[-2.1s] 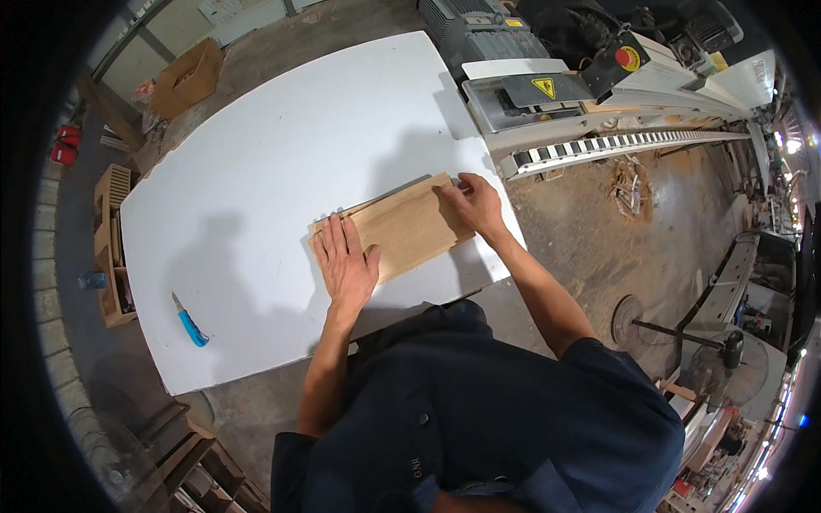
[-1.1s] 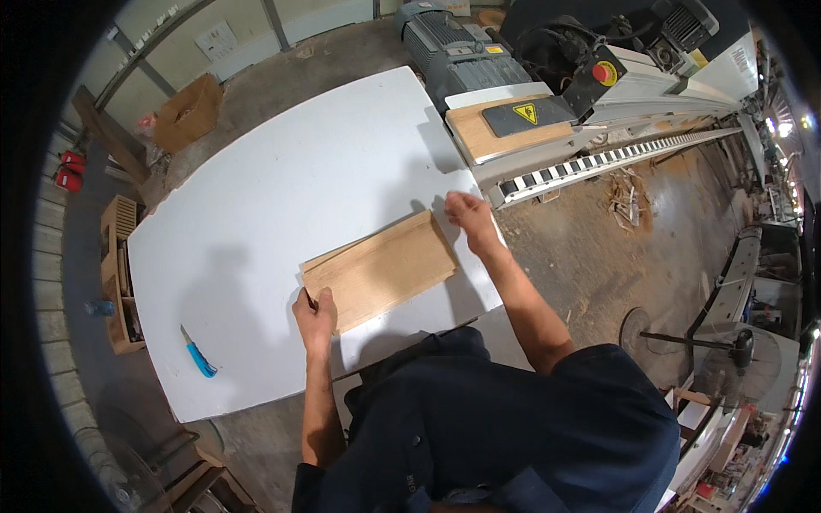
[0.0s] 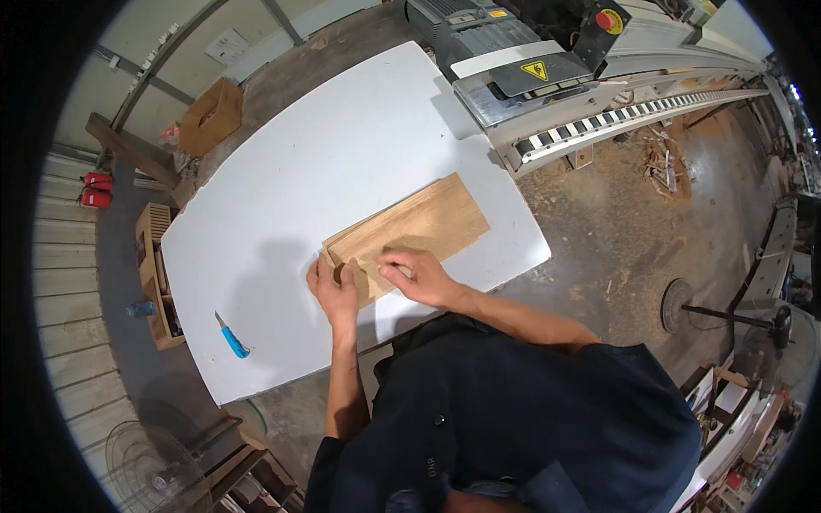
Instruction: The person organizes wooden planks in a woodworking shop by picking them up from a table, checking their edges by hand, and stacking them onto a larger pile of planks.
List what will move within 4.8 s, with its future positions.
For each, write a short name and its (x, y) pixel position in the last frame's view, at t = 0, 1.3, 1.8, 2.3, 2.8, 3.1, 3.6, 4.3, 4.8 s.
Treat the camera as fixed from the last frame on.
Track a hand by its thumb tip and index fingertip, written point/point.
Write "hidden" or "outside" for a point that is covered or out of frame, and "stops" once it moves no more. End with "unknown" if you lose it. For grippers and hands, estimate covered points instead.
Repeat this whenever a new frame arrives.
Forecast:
small stack of wooden planks: (400, 235) (389, 247) stops
light oak plank: (408, 236) (391, 249) (393, 248) (394, 251) (388, 257) (388, 257) hidden hidden hidden
light oak plank: hidden hidden (584, 84) (584, 84) (506, 97) (455, 158) (394, 247) stops
left hand: (344, 269)/(325, 253) (347, 271)/(350, 268) (358, 283)/(344, 270) (344, 290)/(316, 285) (348, 282)/(321, 268) (377, 262)/(368, 244) (350, 277)/(329, 257) unknown
right hand: (383, 273)/(382, 265) (461, 209)/(460, 199) (458, 211)/(456, 203) (481, 145)/(474, 155) (492, 117)/(490, 123) (448, 198)/(446, 196) (380, 300)/(380, 303) (479, 176)/(486, 166) (432, 207)/(447, 169)

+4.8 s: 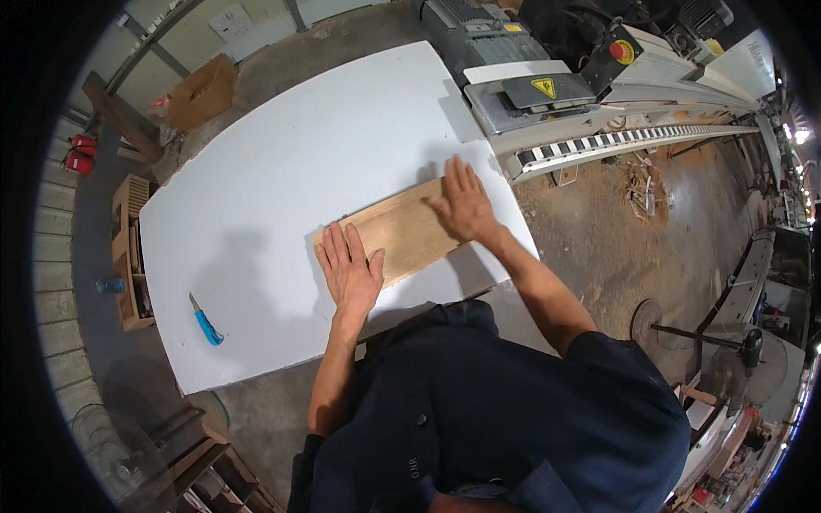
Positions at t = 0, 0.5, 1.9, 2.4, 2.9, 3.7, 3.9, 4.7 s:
small stack of wooden planks: (395, 233) (392, 246) (382, 232) (368, 240) (355, 319) outside outside outside
light oak plank: (396, 231) (393, 241) hidden hidden hidden outside stops
left hand: (378, 254)/(347, 228) (344, 252)/(342, 253) (346, 271)/(311, 237) (348, 280)/(313, 248) (366, 343)/(318, 331) outside outside outside
right hand: (431, 203)/(450, 169) (442, 200)/(454, 216) (453, 237)/(466, 186) (463, 235)/(466, 203) (458, 225)/(443, 205) outside outside outside

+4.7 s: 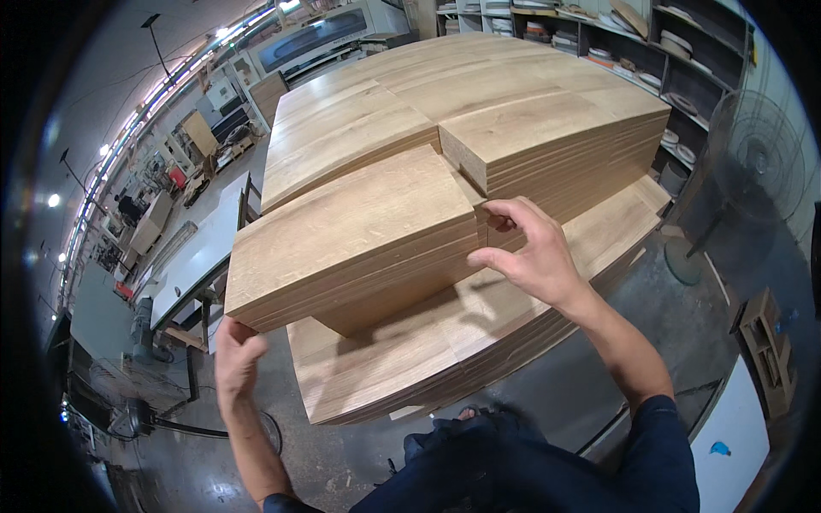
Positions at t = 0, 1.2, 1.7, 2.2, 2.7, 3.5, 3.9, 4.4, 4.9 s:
small stack of wooden planks: (362, 263) (376, 222) (385, 226) (381, 222) (382, 216) (377, 219) (369, 221) (358, 240) (374, 232)
light oak plank: (353, 224) hidden (365, 187) (370, 189) (372, 183) (367, 187) (361, 190) (346, 201) (357, 190)
left hand: (265, 331)/(254, 295) (316, 276)/(298, 261) (314, 274)/(296, 260) (299, 270)/(293, 254) (296, 267)/(285, 246) (320, 268)/(290, 244) (322, 271)/(291, 251) (331, 268)/(302, 246) (266, 255)/(267, 229)
right hand: (473, 260)/(490, 209) (501, 180)/(507, 182) (488, 190)/(505, 193) (488, 184)/(506, 192) (487, 172)/(506, 186) (487, 185)/(506, 190) (468, 190)/(502, 124) (415, 193)/(443, 121) (473, 148)/(484, 139)

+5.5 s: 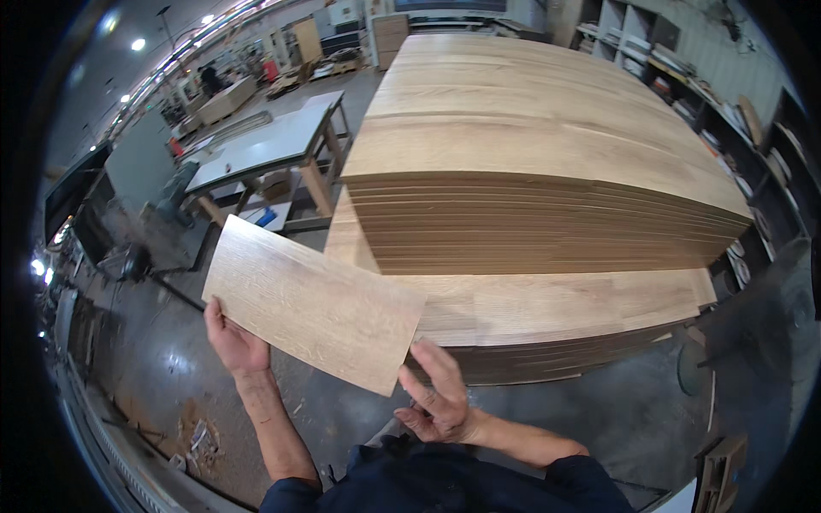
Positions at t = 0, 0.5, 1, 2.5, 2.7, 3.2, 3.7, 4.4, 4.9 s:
light oak plank: (314, 303) (295, 304) (254, 283) (396, 125) (402, 121) (404, 123) (406, 122) (409, 125) (412, 133)
left hand: (215, 299)/(231, 275) (253, 302)/(265, 289) (226, 281)/(233, 270) (378, 108)/(379, 118) (387, 107)/(383, 119) (387, 111)/(381, 124) (387, 110)/(383, 121) (387, 108)/(396, 99) (398, 86)/(411, 97)
right hand: (395, 410)/(399, 370) (304, 409)/(308, 372) (265, 348)/(272, 320) (360, 141)/(372, 130) (369, 134)/(379, 124) (373, 133)/(379, 125) (375, 133)/(382, 124) (376, 145)/(384, 138) (375, 146)/(383, 141)

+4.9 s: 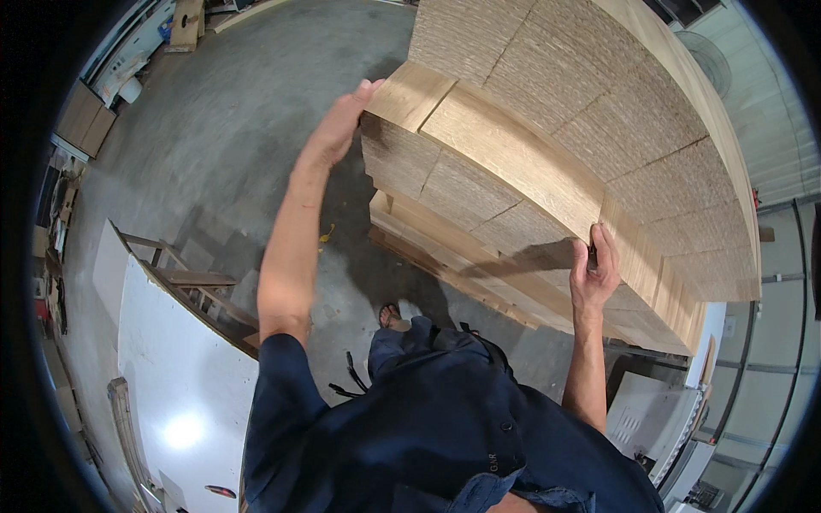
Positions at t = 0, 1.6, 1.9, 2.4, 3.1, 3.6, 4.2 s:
left hand: (366, 78)/(387, 84) (336, 112)/(330, 107) (505, 204)/(513, 165) (504, 198)/(514, 165) (534, 290)/(556, 264) (502, 332)/(500, 320) (555, 350)/(550, 343)
right hand: (578, 241)/(595, 227) (571, 240)/(593, 228) (570, 240)/(592, 228) (571, 242)/(594, 228) (576, 264)/(606, 245) (576, 363)/(585, 351) (594, 398)/(598, 393)

